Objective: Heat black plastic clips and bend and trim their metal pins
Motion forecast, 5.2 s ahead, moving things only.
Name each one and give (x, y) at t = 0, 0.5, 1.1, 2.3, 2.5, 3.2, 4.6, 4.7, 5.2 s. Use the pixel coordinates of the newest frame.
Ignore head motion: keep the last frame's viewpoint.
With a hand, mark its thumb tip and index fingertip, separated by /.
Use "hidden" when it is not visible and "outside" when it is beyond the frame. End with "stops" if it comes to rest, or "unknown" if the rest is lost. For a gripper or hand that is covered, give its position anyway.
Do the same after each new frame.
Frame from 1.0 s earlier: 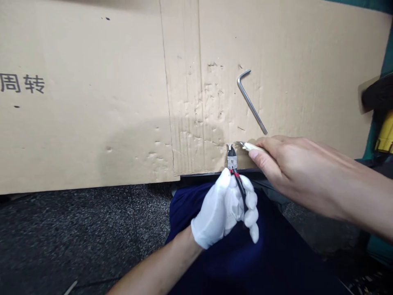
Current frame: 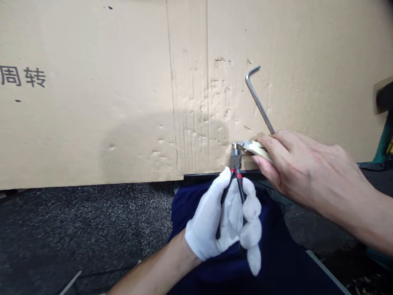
left hand: (228, 173)/(249, 190) (228, 172)/(250, 189) (232, 170)/(258, 193) (234, 170)/(257, 191) (234, 169)/(257, 192) (233, 169)/(259, 192) (228, 175)/(240, 194) stops
right hand: (261, 158)/(262, 146) (260, 160)/(265, 152) (259, 161)/(272, 172) (256, 149)/(260, 169) (255, 150)/(260, 169) (256, 151)/(267, 172) (249, 149)/(259, 175) (249, 149)/(257, 174) (249, 148)/(257, 172)

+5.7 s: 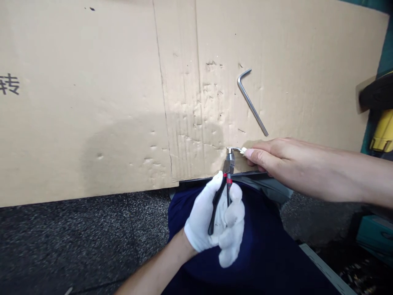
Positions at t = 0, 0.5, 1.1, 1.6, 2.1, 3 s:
black and red pliers: (228, 173) (227, 172) (224, 174) (222, 175) (232, 195) (258, 211)
cream-handled cutters: (244, 151) (243, 150) (243, 151) (246, 151) (279, 150) (305, 167)
small metal pin: (230, 150) (229, 150) (227, 150) (228, 150) (246, 168) (265, 183)
left hand: (224, 179)/(233, 199) (224, 178)/(231, 197) (225, 178)/(222, 199) (221, 177)/(214, 199) (229, 190)/(229, 226) (249, 204)/(270, 247)
right hand: (246, 152)/(253, 174) (239, 154)/(258, 173) (241, 153)/(259, 172) (244, 153)/(260, 172) (257, 168)/(254, 163) (290, 180)/(283, 178)

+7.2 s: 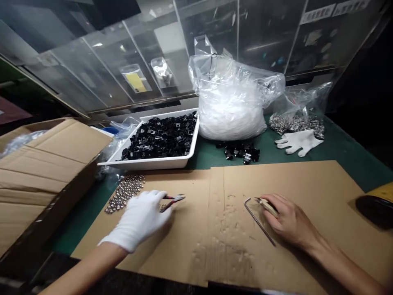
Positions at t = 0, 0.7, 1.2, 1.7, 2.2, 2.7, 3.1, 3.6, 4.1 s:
black and red pliers: (170, 201) hidden hidden hidden hidden hidden (229, 158) (253, 219) (282, 243)
cream-handled cutters: (267, 206) (275, 206) (276, 206) (275, 204) (276, 204) (277, 204) (279, 202) (300, 190) (300, 190)
black plastic clip: hidden hidden hidden hidden hidden hidden (242, 156) (266, 201) (289, 221)
left hand: (171, 204)/(166, 199) (232, 159)/(227, 152) (232, 142)/(231, 143) (232, 138)/(232, 139) (228, 141)/(231, 140) (229, 147)/(228, 149) (231, 165)/(227, 158) (255, 222)/(262, 233) (278, 243)/(297, 260)
right hand: (267, 207)/(259, 201) (276, 209)/(270, 199) (276, 209)/(271, 199) (277, 208)/(271, 200) (277, 208)/(271, 199) (276, 208)/(271, 199) (279, 207)/(274, 193) (285, 209)/(277, 186) (300, 228)/(286, 210)

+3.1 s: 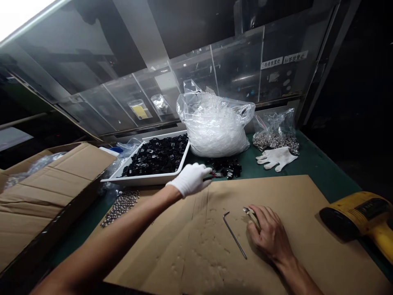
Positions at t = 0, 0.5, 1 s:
black and red pliers: (210, 175) (219, 230) (238, 251)
cream-handled cutters: (252, 216) (261, 203) (261, 203)
black plastic clip: (222, 173) (231, 213) (248, 231)
left hand: (211, 181)/(209, 175) (216, 231)/(227, 242) (233, 249)/(250, 267)
right hand: (253, 221)/(249, 208) (246, 220)/(244, 200) (255, 237)/(248, 222)

